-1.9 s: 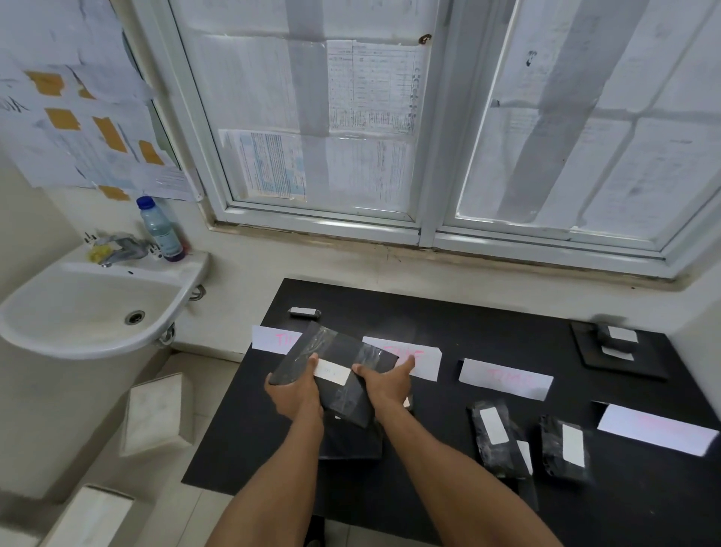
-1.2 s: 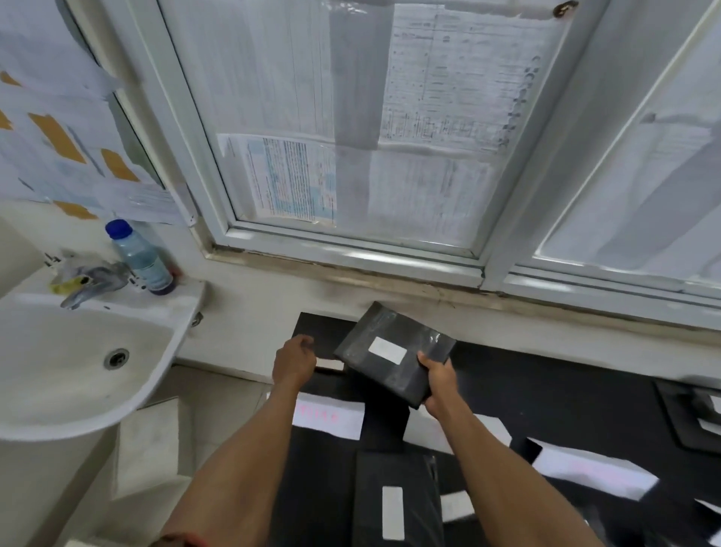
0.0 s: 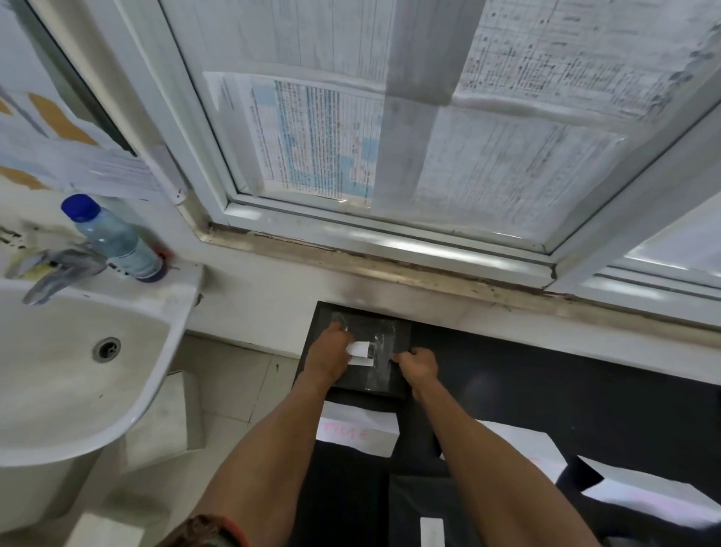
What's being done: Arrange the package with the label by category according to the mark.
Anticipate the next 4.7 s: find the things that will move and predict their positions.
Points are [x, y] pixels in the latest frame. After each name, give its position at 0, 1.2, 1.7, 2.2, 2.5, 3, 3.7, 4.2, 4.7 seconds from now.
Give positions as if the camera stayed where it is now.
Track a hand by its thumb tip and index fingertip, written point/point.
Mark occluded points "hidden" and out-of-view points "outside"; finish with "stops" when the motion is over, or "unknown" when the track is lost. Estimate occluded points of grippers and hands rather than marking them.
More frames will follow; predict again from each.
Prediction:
large flat matte black package: [433, 520] [421, 515] [430, 521] [458, 501] [491, 468] [500, 384] [492, 373] [497, 385] [497, 385]
left hand: [346, 351]/[352, 340] outside/[384, 526] outside outside [457, 528]/[441, 501] [462, 422]/[465, 416] [456, 394]/[458, 393] [481, 445]/[474, 422] outside
right hand: [394, 359]/[399, 357] outside/[478, 530] outside outside outside/[576, 533] [557, 405]/[559, 398] [530, 385]/[541, 384] [550, 454]/[551, 432] outside

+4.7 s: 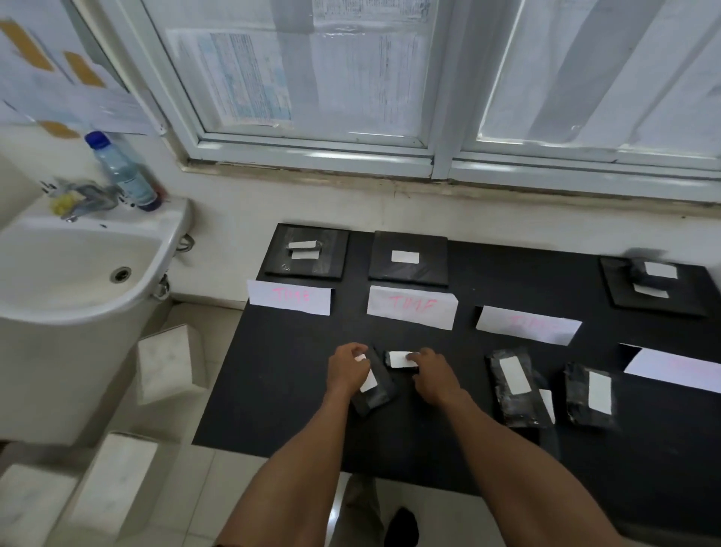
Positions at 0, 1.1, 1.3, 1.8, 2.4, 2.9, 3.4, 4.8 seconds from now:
small black box package: [402, 360] [417, 371] [419, 363] [419, 296] [405, 241] stops
medium black pouch package: [371, 381] [361, 372] [361, 372] [361, 372] [361, 372] [361, 372] [361, 372] [382, 348]
left hand: [364, 364]/[368, 351] [399, 378]/[414, 349] [406, 372]/[414, 346] [404, 301]/[409, 281] [386, 236]/[388, 227] [391, 234]/[397, 227] [377, 257]/[376, 238] [359, 351]/[370, 328]
right hand: [418, 377]/[409, 356] [430, 392]/[432, 377] [436, 384]/[434, 364] [426, 308]/[435, 290] [412, 242]/[417, 231] [419, 243]/[416, 230] [417, 260]/[416, 247] [398, 328]/[404, 332]

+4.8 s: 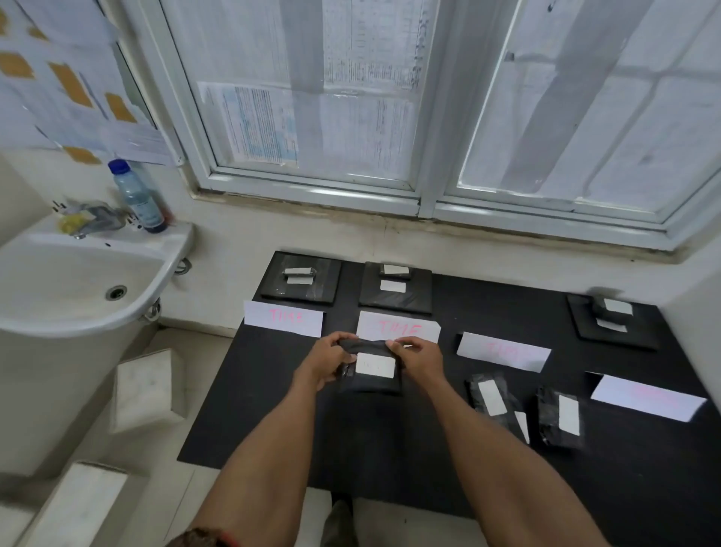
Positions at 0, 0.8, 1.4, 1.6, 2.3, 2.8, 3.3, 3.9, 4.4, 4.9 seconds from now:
medium black pouch package: [371, 365] [364, 336] [310, 288] [297, 286] [296, 276] [296, 276] [296, 276] [298, 277] [300, 272] [302, 271]
left hand: [350, 364]/[361, 343] [357, 352]/[335, 328] [292, 278]/[286, 277] [279, 269]/[276, 271] [275, 265]/[270, 253] [276, 252]/[282, 248] [283, 251]/[289, 246] [285, 281]/[287, 251] [286, 271]/[283, 230] [289, 266]/[289, 242]
right hand: [387, 344]/[392, 348] [390, 336]/[385, 335] [322, 282]/[324, 283] [310, 279]/[311, 280] [310, 272]/[311, 278] [309, 251]/[308, 247] [310, 256]/[308, 255] [316, 259]/[312, 256] [310, 258]/[308, 249] [309, 266]/[312, 250]

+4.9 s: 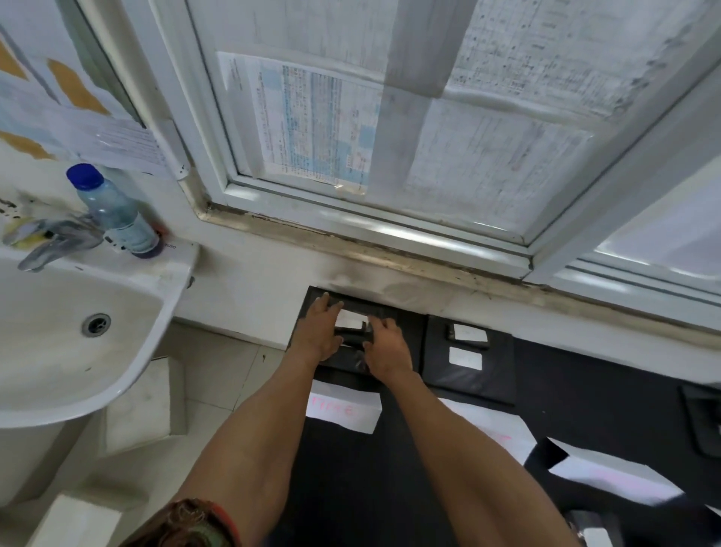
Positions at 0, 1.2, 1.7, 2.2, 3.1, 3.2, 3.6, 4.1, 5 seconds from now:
shiny plastic-wrapped black package: hidden outside outside [618, 501] [485, 382] [481, 381] [473, 366] stops
left hand: [340, 338]/[339, 298] outside outside outside/[630, 504] [485, 400]/[449, 371] [479, 395]/[446, 368] [468, 367]/[449, 343] [591, 427]/[583, 405] outside
right hand: [368, 342]/[371, 316] outside outside [688, 505]/[690, 521] [533, 410]/[524, 388] [526, 408]/[515, 389] [511, 394]/[516, 367] [682, 477]/[669, 453] outside

